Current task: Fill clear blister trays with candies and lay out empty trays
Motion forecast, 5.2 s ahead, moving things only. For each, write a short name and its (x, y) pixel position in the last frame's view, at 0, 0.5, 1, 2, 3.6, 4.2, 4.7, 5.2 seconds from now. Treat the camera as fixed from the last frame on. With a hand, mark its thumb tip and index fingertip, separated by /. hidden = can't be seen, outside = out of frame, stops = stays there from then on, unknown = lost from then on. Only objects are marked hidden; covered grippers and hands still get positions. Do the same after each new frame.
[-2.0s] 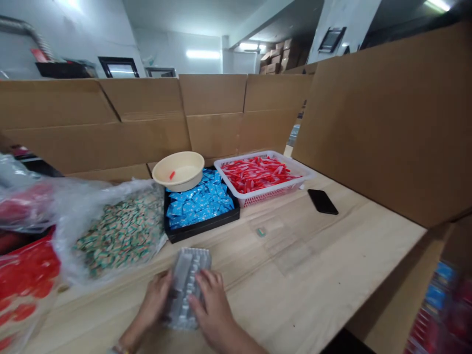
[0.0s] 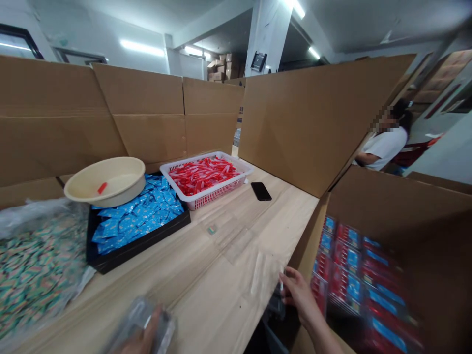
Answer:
stack of clear blister trays: hidden hidden (143, 302) (143, 302) hidden (148, 352) (148, 352) outside
clear blister tray with green candy: (218, 223) (219, 224) (225, 251) (233, 226) (227, 230) (223, 228) (230, 229) (230, 229)
clear blister tray: (236, 241) (236, 241) (244, 245) (261, 252) (260, 259) (251, 264) (256, 263) (250, 262)
clear blister tray: (264, 276) (280, 269) (227, 225) hidden (209, 221) (205, 220) (211, 216) (209, 220)
right hand: (278, 270)/(284, 268) (276, 256)/(273, 260) (230, 211)/(230, 211) (276, 247)/(283, 238) (259, 279)/(262, 256) (254, 286)/(249, 263) (263, 282)/(264, 260) (134, 336)/(147, 325)

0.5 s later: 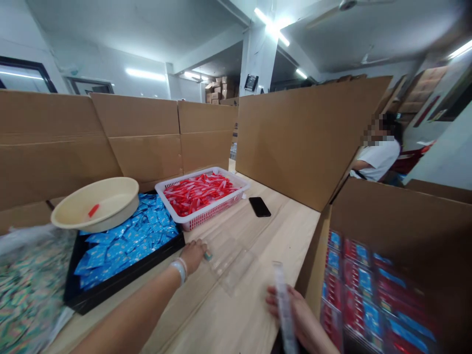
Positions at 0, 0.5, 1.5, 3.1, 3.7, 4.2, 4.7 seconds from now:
clear blister tray with green candy: (216, 247) (222, 280) (230, 250) (224, 255) (220, 253) (228, 253) (228, 253)
clear blister tray: (235, 265) (244, 269) (263, 279) (261, 290) (251, 297) (256, 296) (249, 295)
clear blister tray: (283, 305) (224, 249) hidden (204, 245) (200, 244) (205, 240) (204, 245)
left hand: (197, 256)/(206, 252) (241, 317)/(249, 301) (241, 262)/(224, 249) unknown
right hand: (278, 288)/(276, 291) (227, 232)/(227, 233) (279, 274)/(285, 262) (261, 317)/(262, 287) (255, 326)/(249, 295) (264, 322)/(265, 292) outside

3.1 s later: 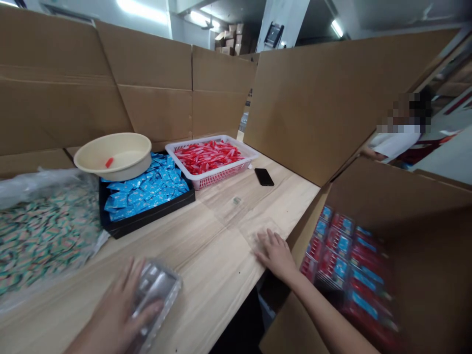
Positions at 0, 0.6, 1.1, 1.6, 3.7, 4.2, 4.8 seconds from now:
stack of clear blister trays: hidden (162, 297) (162, 297) (120, 336) (123, 311) (122, 337) outside
clear blister tray: hidden hidden hidden hidden hidden (206, 269) (198, 245)
right hand: (258, 252)/(261, 233) (253, 257)/(249, 238) (261, 253)/(264, 236) (152, 283)/(160, 277) (141, 293)/(152, 285) (221, 254)/(224, 262) (126, 312)/(141, 307)

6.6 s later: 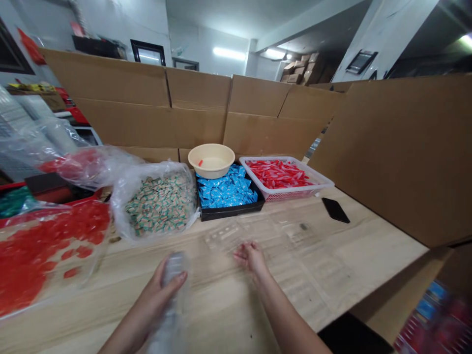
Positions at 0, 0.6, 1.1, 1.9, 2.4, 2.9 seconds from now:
stack of clear blister trays: (169, 303) (212, 311) (203, 320) (206, 323) (178, 322) (220, 340)
left hand: (180, 268)/(169, 254) (230, 317)/(209, 268) (213, 311)/(198, 266) (223, 313)/(209, 265) (196, 308)/(182, 275) outside/(214, 289)
right hand: (244, 243)/(248, 247) (218, 288)/(223, 298) (227, 295)/(227, 300) (219, 297)/(222, 303) (252, 303)/(250, 310) (240, 324)/(239, 322)

